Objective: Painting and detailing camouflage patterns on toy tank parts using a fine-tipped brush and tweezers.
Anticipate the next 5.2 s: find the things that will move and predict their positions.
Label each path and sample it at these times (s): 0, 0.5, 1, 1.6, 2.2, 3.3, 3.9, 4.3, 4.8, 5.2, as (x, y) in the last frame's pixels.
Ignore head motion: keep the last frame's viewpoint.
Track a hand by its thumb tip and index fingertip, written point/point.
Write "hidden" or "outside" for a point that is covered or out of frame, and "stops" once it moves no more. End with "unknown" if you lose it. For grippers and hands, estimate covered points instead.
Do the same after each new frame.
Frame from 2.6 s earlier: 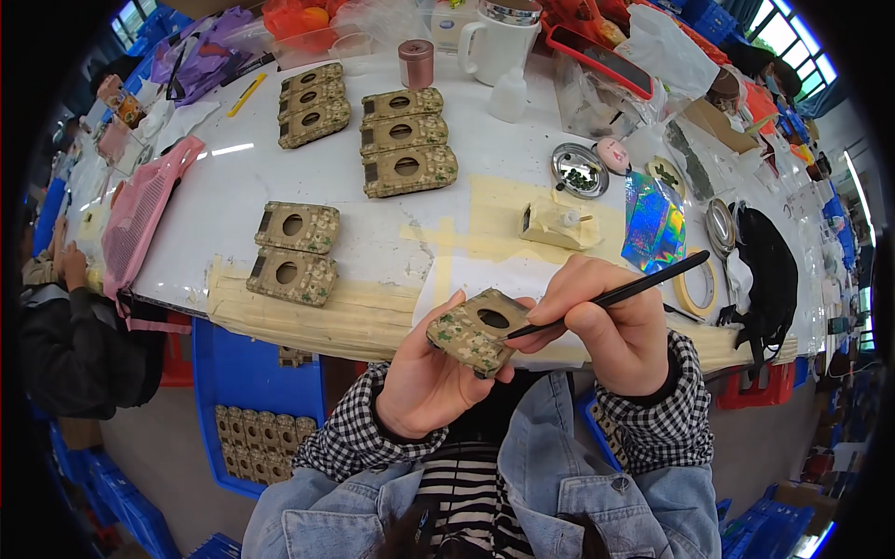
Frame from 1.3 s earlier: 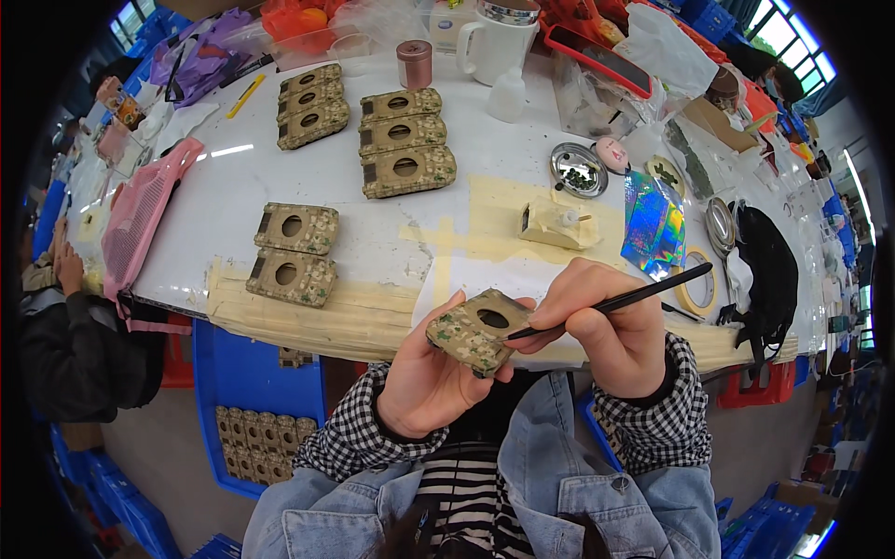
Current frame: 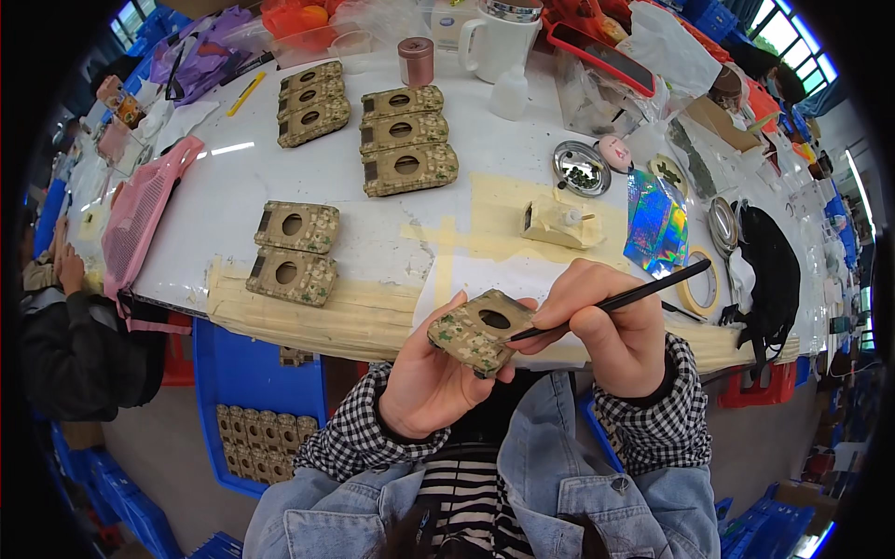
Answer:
black tweezers: (615, 300) (616, 306) (615, 305) (618, 302) (649, 313) (621, 252) (629, 301) (623, 310) stops
camouflage toy tank hull: (481, 333) (482, 332) (481, 332) (481, 330) (466, 314) (469, 286) (488, 302) stops
small wooden glue stick: (586, 217) (586, 217) (586, 217) (586, 217) (586, 217) (589, 218) (580, 299) (569, 309) stops
left hand: (450, 296)/(519, 304) (447, 292)/(514, 303) (447, 291)/(514, 304) (451, 295)/(521, 300) (424, 289)/(479, 249) (406, 267)/(456, 237) (465, 297)/(459, 224) unknown
right hand: (575, 316)/(544, 315) (562, 324)/(539, 319) (564, 323)/(539, 319) (586, 319)/(551, 307) (630, 305)/(623, 301) (590, 225)/(598, 213) (588, 291)/(588, 288) (576, 305)/(582, 303) stops

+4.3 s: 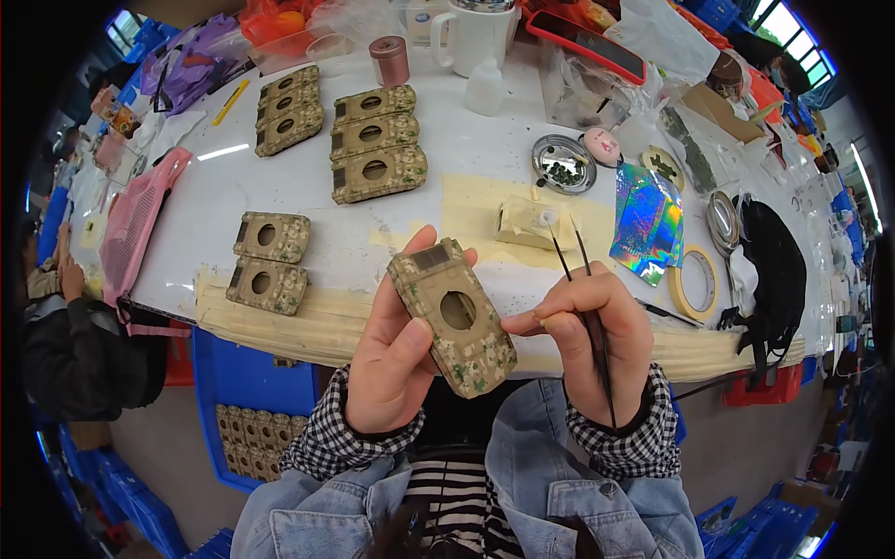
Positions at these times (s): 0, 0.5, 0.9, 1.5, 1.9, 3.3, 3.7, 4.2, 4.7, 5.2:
black tweezers: (592, 324) (589, 325) (588, 324) (644, 282) (591, 247) (683, 351) (680, 362) (700, 362) (710, 383) (711, 355)
camouflage toy tank hull: (450, 315) (452, 318) (450, 319) (443, 314) (425, 317) (277, 206) (282, 205) (155, 356) (232, 353) (234, 357)
pair of camouflage toy tank hulls: (268, 260) (268, 260) (268, 260) (268, 260) (268, 260) (268, 260) (275, 272) (187, 388) (255, 351) (255, 353)
small wooden glue stick: (531, 321) (528, 323) (527, 323) (582, 247) (559, 212) stops
right hand: (538, 318)/(545, 315) (533, 319)/(541, 316) (534, 321)/(539, 314) (606, 242)/(603, 242) (567, 211)/(575, 200) (673, 309)/(672, 290) (674, 327)/(674, 308) (692, 322)/(689, 300) (712, 339)/(709, 317) (712, 324)/(705, 310)

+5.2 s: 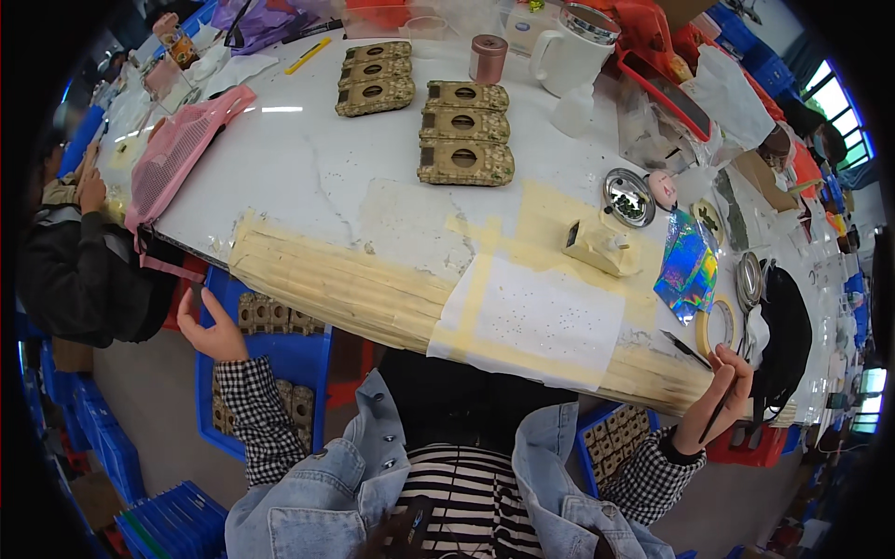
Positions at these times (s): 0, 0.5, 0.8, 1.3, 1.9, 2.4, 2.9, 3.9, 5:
black tweezers: (723, 394) (696, 384) (696, 383) (700, 395) (699, 385) (695, 388) (692, 394) (694, 390) (690, 377)
camouflage toy tank hull: hidden hidden hidden hidden hidden (280, 262) (350, 203) stops
pair of camouflage toy tank hulls: hidden hidden hidden hidden hidden (255, 192) (347, 147) stops
row of three camouflage toy tank hulls: (236, 388) (236, 388) (236, 388) (236, 388) (236, 388) (236, 388) (236, 388) (238, 382) (244, 187)
left hand: (205, 292)/(189, 291) (455, 195)/(458, 160) (441, 171)/(437, 130) (289, 416)/(266, 406) (297, 409)/(280, 409) (258, 252)/(236, 231) (213, 190)/(212, 177) (244, 394)/(225, 380) (229, 213)/(222, 186)
right hand: (729, 367)/(724, 354) (703, 356)/(699, 356) (703, 350)/(699, 352) (714, 351)/(707, 348) (710, 347)/(705, 344) (706, 350)/(701, 349) (704, 354)/(701, 353) (709, 345)/(703, 345) (695, 346)/(694, 351)

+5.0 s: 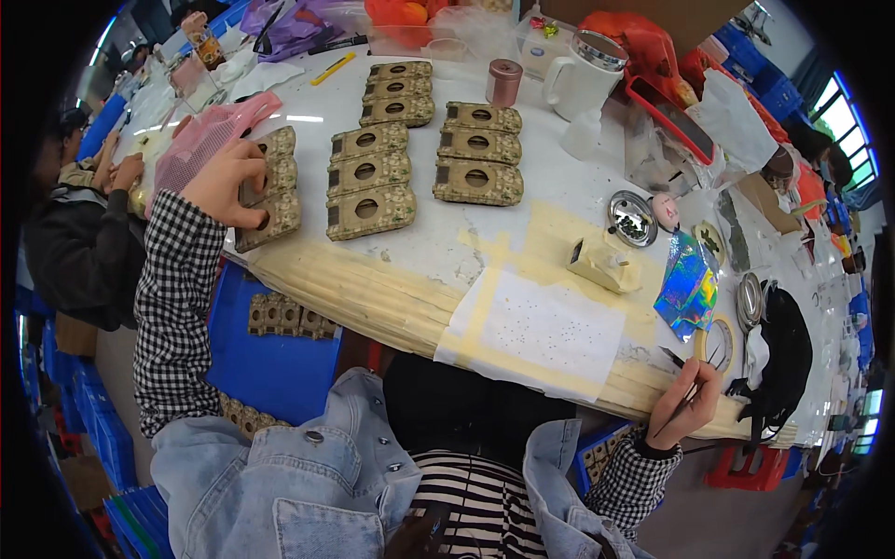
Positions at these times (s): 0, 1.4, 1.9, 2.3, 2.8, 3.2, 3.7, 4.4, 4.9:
black tweezers: (688, 395) (673, 420) (595, 426) (663, 325) (643, 305) (687, 374) (639, 377) (632, 381) (638, 376)
camouflage toy tank hull: (371, 212) (454, 394) (518, 371) (496, 311) (511, 307) (519, 318) (524, 329) stops
row of three camouflage toy tank hulls: (271, 189) (293, 184) stops
small wooden glue stick: (628, 267) (628, 267) (628, 267) (628, 267) (628, 263) (655, 332) (593, 348) stops
left hand: (253, 213)/(248, 186) (420, 440)/(468, 347) (494, 360)/(548, 329) (451, 281)/(519, 278) (471, 280)/(531, 281) (490, 297)/(535, 284) (500, 312)/(536, 288) stops
right hand: (694, 365)/(693, 370) (616, 423)/(655, 407) (553, 415)/(564, 391) (648, 286)/(662, 269) (628, 268)/(639, 262) (660, 331)/(673, 321) (602, 349)/(605, 339) (594, 351)/(602, 339) (603, 348)/(609, 339)

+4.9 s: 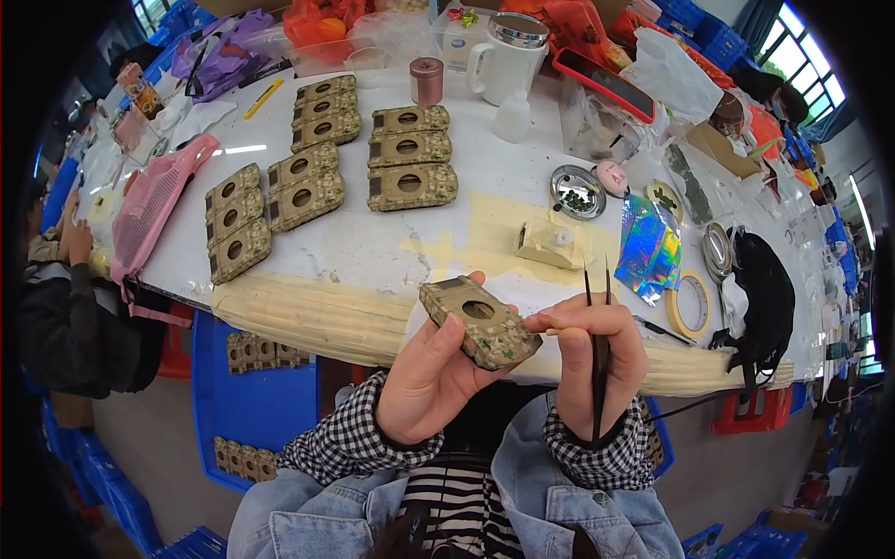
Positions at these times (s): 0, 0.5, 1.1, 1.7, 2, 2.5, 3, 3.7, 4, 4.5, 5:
black tweezers: (598, 352) (592, 351) (644, 312) (640, 304) (572, 332) (566, 305) (559, 304) stops
camouflage toy tank hull: (480, 323) (480, 322) (457, 311) (381, 270) (380, 272) (382, 274) (383, 275) (391, 264) stops
small wooden glue stick: (547, 331) (540, 330) (603, 265) (573, 239) stops
left hand: (452, 313)/(480, 279) (450, 312)/(479, 278) (420, 300)/(460, 270) (319, 265)/(381, 227) (319, 269)/(386, 229) (318, 272)/(376, 227) (320, 273)/(371, 227) (322, 260)/(390, 221) unknown
right hand: (556, 330)/(560, 320) (550, 328)/(552, 319) (617, 263)/(617, 262) (638, 278)/(629, 225) (545, 340)/(563, 290) (532, 302)/(523, 297) (523, 300)/(516, 294) stops

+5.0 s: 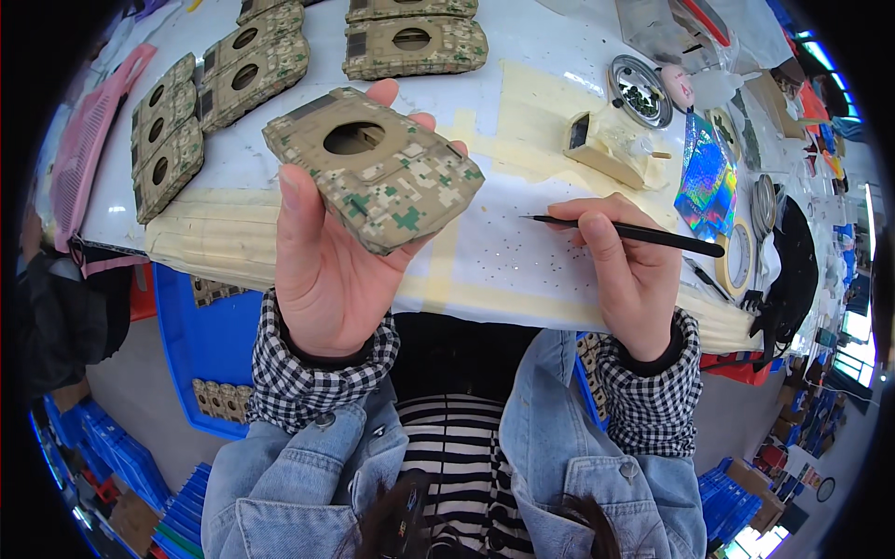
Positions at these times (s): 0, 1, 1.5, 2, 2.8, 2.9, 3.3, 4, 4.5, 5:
black tweezers: (629, 232) (628, 229) (630, 220) (680, 226) (684, 211) (684, 210) (677, 214) (696, 239) (692, 238) (715, 265)
camouflage toy tank hull: (373, 166) (372, 168) (379, 157) (419, 232) (475, 332) (477, 336) (477, 329) (477, 351) stops
left hand: (247, 177)/(362, 95) (253, 178)/(357, 96) (264, 161)/(374, 93) (312, 235)/(443, 116) (369, 397)/(516, 164) (381, 406)/(510, 156) (409, 393)/(510, 168) (403, 429)/(517, 178) (417, 415)/(514, 178) (424, 424)/(518, 180)
right hand: (581, 219)/(563, 214) (581, 219)/(563, 216) (592, 204)/(566, 201) (677, 203)/(621, 194) (712, 187)/(619, 179) (709, 186)/(616, 182) (696, 192)/(612, 190) (707, 218)/(627, 207) (701, 220)/(627, 209) (720, 250)/(657, 223)

